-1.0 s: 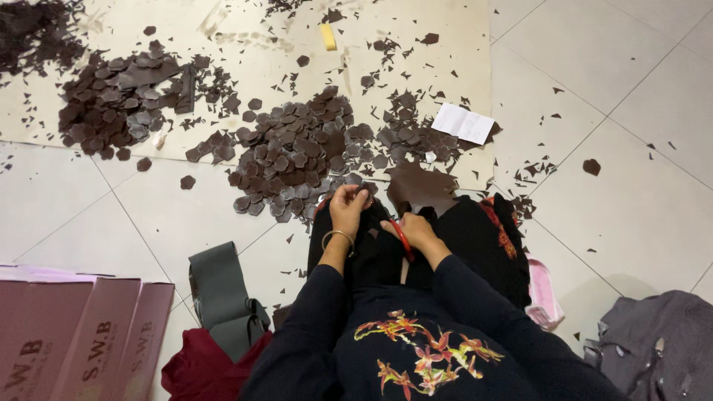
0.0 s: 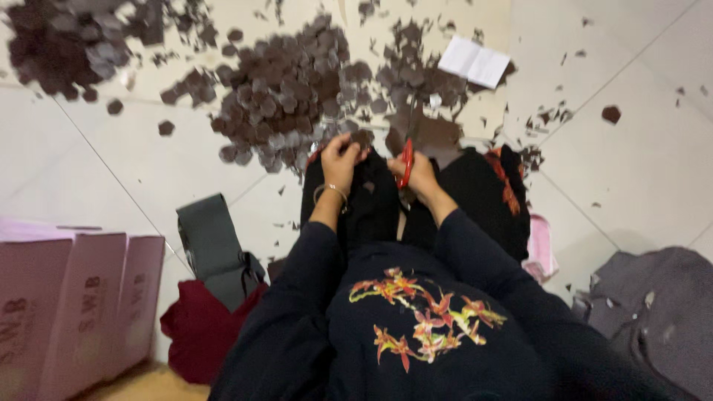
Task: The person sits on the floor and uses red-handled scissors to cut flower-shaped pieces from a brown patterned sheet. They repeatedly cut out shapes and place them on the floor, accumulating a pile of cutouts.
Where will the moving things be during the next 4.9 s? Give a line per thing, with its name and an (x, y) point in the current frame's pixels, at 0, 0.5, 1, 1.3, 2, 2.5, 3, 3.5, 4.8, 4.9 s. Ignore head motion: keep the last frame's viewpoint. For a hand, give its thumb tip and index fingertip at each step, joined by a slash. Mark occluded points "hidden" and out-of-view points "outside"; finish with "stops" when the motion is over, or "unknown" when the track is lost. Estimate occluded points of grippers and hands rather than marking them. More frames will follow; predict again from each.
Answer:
red-handled scissors: (408, 156) (413, 137) (410, 141) (413, 141) (454, 138) (455, 130) (423, 134) (420, 138) (447, 126) (440, 127)
small brown flower cutout: (362, 139) (371, 142) (379, 151) hidden hidden hidden hidden hidden hidden hidden
large brown flower-patterned sheet: (428, 134) (428, 134) (428, 134) (428, 134) (421, 126) (403, 121) (377, 104) (380, 103) (371, 121) (361, 123)
left hand: (360, 134)/(356, 123) (372, 145)/(367, 131) (374, 146)/(371, 138) (317, 107)/(299, 102) (394, 178)/(398, 166) (396, 125)/(383, 109) (377, 144)/(319, 108) (349, 122)/(352, 124) (375, 165)/(375, 151) (371, 154)/(370, 141)
right hand: (380, 156)/(390, 157) (386, 149)/(395, 142) (383, 152)/(389, 144) (386, 148)/(391, 144) (421, 129)/(432, 129) (424, 118)/(436, 119) (391, 135)/(401, 126) (388, 138)/(406, 119) (415, 120)/(441, 108) (405, 125)/(431, 111)

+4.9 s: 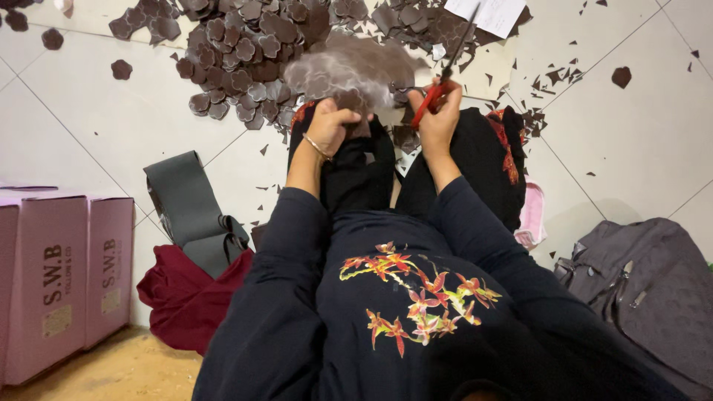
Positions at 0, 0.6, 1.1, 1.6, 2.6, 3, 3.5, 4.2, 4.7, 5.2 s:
red-handled scissors: (442, 81) (389, 117) (384, 127) (400, 115) (474, 79) (470, 83) (465, 84) (459, 79) (414, 92) (383, 121)
large brown flower-patterned sheet: (352, 72) (305, 55) (320, 60) (315, 62) (367, 69) stops
small brown patterned offcut: hidden hidden hidden hidden (446, 34) (446, 34) (450, 42) (442, 40) (372, 114) (354, 153)
left hand: (362, 110)/(361, 94) (347, 79)/(340, 65) (351, 82)/(331, 55) (347, 76)/(319, 44) (448, 60)/(453, 10) (456, 71)/(461, 47) (452, 59)/(448, 15) (442, 56)/(446, 42) (363, 108)/(363, 92) (341, 87)/(343, 72)
right hand: (403, 77)/(433, 61) (370, 126)/(371, 118) (369, 140)/(370, 132) (382, 111)/(377, 116) (481, 60)/(456, 61) (470, 67)/(452, 72) (455, 69)/(443, 77) (450, 63)/(441, 77) (386, 100)/(390, 93) (358, 141)/(366, 121)

